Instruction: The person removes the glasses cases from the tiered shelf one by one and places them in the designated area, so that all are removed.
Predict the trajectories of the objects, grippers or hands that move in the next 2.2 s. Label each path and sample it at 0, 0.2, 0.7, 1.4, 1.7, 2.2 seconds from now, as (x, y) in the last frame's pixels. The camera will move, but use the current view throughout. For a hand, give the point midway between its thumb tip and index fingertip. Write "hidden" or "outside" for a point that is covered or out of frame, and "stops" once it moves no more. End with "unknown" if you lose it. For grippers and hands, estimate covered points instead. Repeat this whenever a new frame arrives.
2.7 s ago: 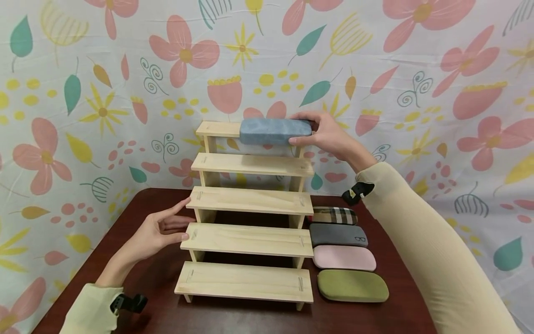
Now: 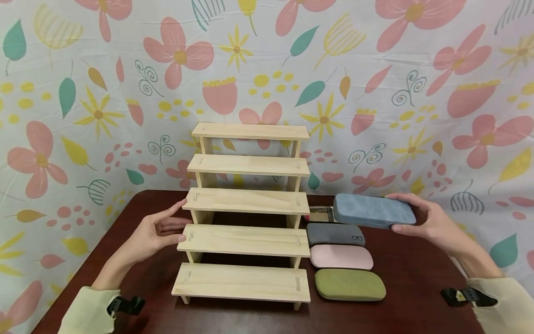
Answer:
light blue glasses case: (375, 211) (384, 219) (403, 236) (415, 255) (413, 257) hidden
right hand: (398, 211) (406, 218) (424, 234) (434, 250) (432, 252) unknown

